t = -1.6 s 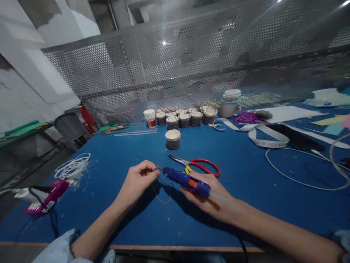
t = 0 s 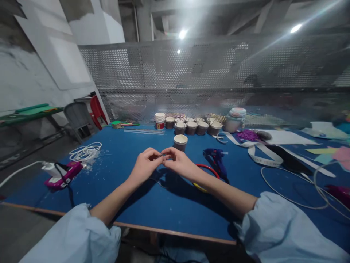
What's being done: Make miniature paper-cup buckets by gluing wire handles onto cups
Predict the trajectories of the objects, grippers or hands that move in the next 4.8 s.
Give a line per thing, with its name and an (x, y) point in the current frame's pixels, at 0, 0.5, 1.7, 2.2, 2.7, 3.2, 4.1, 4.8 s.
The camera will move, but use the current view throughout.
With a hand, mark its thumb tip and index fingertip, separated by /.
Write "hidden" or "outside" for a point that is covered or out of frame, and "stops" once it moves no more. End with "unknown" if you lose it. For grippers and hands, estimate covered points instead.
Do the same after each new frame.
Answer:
red and yellow scissors: (206, 173) (206, 173) (206, 173) (206, 173) (206, 173) (206, 173) (184, 169) (173, 169)
short silver wire piece: (162, 180) (163, 181) (163, 181) (163, 181) (162, 181) (161, 181) (157, 168) (156, 167)
left hand: (165, 157)/(161, 161) (166, 157)/(162, 158) (162, 159)/(161, 164) (162, 160)/(161, 165) (162, 161)/(162, 168) (160, 157)/(160, 165) (151, 146)/(151, 150) (150, 146)/(153, 151)
right hand: (163, 163)/(161, 156) (168, 157)/(170, 160) (167, 158)/(169, 163) (167, 159)/(169, 164) (167, 160)/(169, 164) (165, 163)/(168, 169) (192, 176)/(191, 169) (179, 166)/(177, 183)

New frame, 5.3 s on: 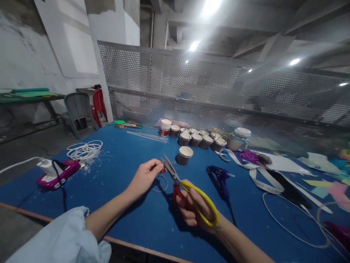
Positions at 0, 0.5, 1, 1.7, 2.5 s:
red and yellow scissors: (188, 192) (188, 192) (191, 178) (206, 192) (206, 192)
short silver wire piece: (164, 183) (164, 183) (155, 176) (154, 193) (161, 172)
left hand: (164, 164)/(164, 171) (165, 165)/(165, 172) (150, 148)/(149, 152) (173, 170)/(170, 174) (170, 168)/(169, 166)
right hand: (188, 187)/(181, 195) (186, 183)/(185, 202) (187, 171)/(186, 179) (171, 194)/(169, 172) (226, 133)/(224, 120)

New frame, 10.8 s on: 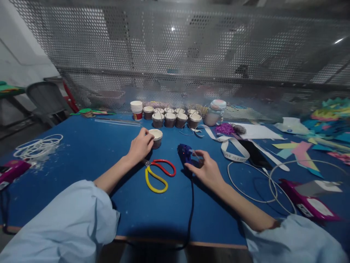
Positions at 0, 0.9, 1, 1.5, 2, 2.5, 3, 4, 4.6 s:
blue hot glue gun: (186, 155) (187, 145) stops
red and yellow scissors: (157, 172) (157, 172) (154, 171) (162, 152) (161, 144) stops
short silver wire piece: hidden (180, 162) (179, 160) (173, 149) (168, 140) (166, 145) (171, 159) (175, 147) (167, 150)
brown paper cup with white inside: (155, 138) (135, 130) (134, 130) (133, 133) (152, 152) (147, 154) (147, 155) (154, 164) (151, 165)
left hand: (153, 140)/(154, 140) (131, 131)/(132, 132) (129, 131)/(131, 132) (128, 133)/(129, 134) (147, 154)/(150, 155) (138, 146)/(144, 145) (141, 162)/(150, 142) (150, 150)/(154, 152) (149, 151)/(152, 154)
right hand: (186, 164)/(193, 154) (182, 163)/(180, 159) (163, 179)/(163, 170) (167, 156)/(168, 153) (171, 149)/(164, 146) (168, 157)/(164, 151) (170, 155)/(165, 151) (180, 143)/(174, 145) (168, 142)/(165, 148)

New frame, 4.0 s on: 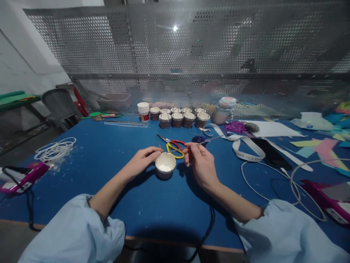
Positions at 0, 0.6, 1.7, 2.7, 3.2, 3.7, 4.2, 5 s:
short silver wire piece: (186, 148) (178, 151) (173, 169) (166, 167) (166, 163) (167, 152) (163, 150) (166, 145)
left hand: (161, 152)/(164, 153) (159, 152)/(162, 155) (155, 154)/(162, 151) (153, 150)/(157, 147) (154, 149)/(157, 147) (155, 148)/(158, 148) (155, 147)/(159, 148) (163, 144)/(165, 143)
right hand: (191, 143)/(185, 145) (179, 143)/(175, 149) (166, 161)/(171, 171) (166, 171)/(167, 168) (166, 172)/(166, 168) (169, 162)/(167, 159) (163, 166)/(164, 162) (166, 159)/(167, 156)

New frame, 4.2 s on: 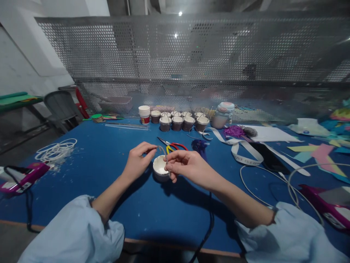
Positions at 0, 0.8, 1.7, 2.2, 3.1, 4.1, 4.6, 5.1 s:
short silver wire piece: (164, 152) (167, 147) (166, 147) (168, 154) (181, 160) (195, 165) stops
brown paper cup with white inside: (162, 168) (162, 168) (162, 168) (162, 168) (171, 172) stops
left hand: (156, 149)/(159, 150) (164, 146)/(165, 146) (162, 156)/(161, 152) (159, 157)/(162, 154) (170, 181)/(170, 162) (169, 186)/(174, 158) (165, 185)/(175, 157) (166, 183)/(174, 157)
right hand: (163, 167)/(165, 163) (167, 161)/(167, 158) (173, 159)/(172, 159) (174, 161)/(173, 163) (187, 156)/(182, 157) (178, 160)/(176, 163) stops

